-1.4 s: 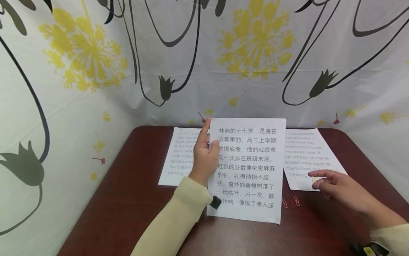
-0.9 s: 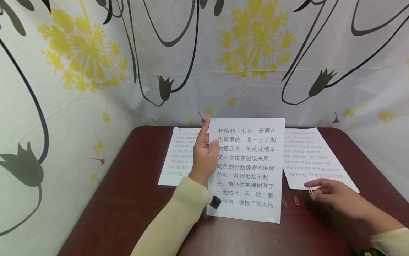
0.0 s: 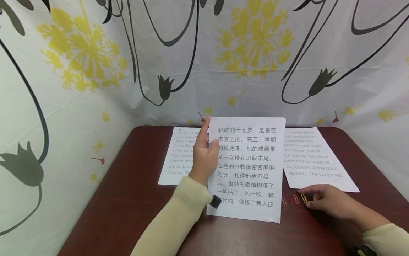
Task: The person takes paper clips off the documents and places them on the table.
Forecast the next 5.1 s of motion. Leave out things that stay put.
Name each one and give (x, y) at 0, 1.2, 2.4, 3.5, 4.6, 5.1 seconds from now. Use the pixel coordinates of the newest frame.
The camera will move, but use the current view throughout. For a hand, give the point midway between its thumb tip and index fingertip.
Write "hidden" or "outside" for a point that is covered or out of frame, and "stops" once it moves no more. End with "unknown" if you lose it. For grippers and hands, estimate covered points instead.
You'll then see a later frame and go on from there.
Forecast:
Chinese text document: (247, 169) (246, 164) (252, 157) (256, 152) (249, 152) (248, 151)
left hand: (216, 128) (214, 126) (217, 129) (227, 159) (226, 158) (225, 155)
right hand: (305, 199) (289, 169) (287, 162) (286, 149) (282, 164) (281, 162)

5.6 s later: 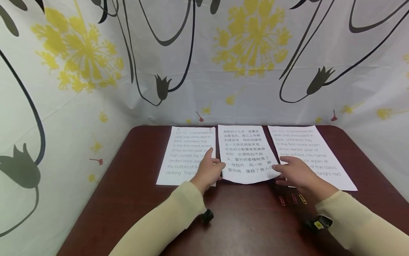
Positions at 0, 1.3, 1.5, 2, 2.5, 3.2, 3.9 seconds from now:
left hand: (221, 155) (173, 148) (167, 148) (165, 150) (163, 150) (162, 149) (159, 149)
right hand: (280, 162) (231, 157) (220, 159) (213, 157) (215, 155) stops

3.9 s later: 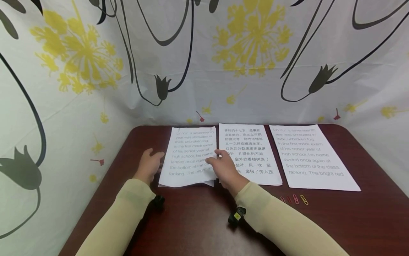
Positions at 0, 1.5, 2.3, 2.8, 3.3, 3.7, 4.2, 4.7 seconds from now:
green paper clip: (178, 129) (176, 128) (175, 128) (178, 129) (178, 129) (179, 128) (176, 130) (171, 135)

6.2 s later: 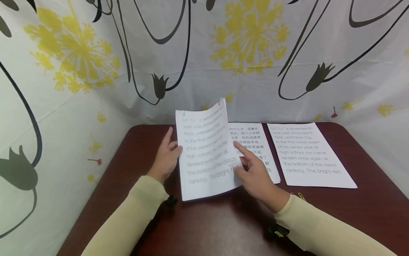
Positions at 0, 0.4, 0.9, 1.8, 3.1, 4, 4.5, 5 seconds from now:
English text document: (206, 152) (212, 150) (220, 150) (242, 156) (244, 162) stops
red paper clip: (220, 104) (226, 98) (236, 100) (276, 110) (281, 116) (278, 113) (281, 106) (296, 105)
green paper clip: (184, 114) (185, 111) (190, 107) (213, 109) (216, 115) stops
left hand: (180, 136) (186, 129) (191, 123) (211, 128) (213, 135) stops
right hand: (238, 155) (250, 158) (261, 160) (286, 124) (282, 113) (279, 110) (282, 105) (296, 104)

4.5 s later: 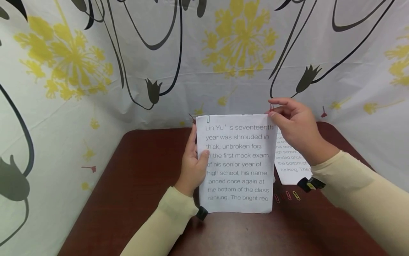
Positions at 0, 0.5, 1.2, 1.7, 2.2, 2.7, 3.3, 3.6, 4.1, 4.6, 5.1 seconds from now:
red paper clip: (271, 107) (284, 106) (292, 140) (298, 161) (303, 177) (301, 187) (301, 192) stops
right hand: (273, 107) (286, 106) (294, 142) (302, 162) (305, 179) (304, 186) (302, 193) (303, 193) (294, 169) (265, 138) (235, 120)

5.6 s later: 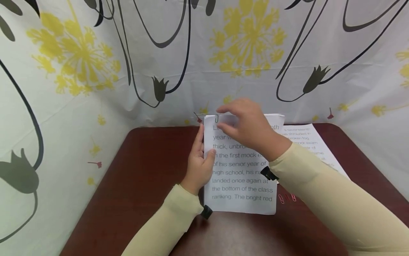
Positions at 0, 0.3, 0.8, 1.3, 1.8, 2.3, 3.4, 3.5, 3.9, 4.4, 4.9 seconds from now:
green paper clip: (217, 119) (216, 119) (218, 119) (218, 118) (220, 111) (230, 105) (288, 124) (294, 129) (310, 145) (315, 165) (314, 183)
right hand: (222, 118) (219, 119) (220, 120) (219, 119) (222, 110) (232, 104) (289, 124) (294, 129) (310, 146) (316, 165) (315, 184)

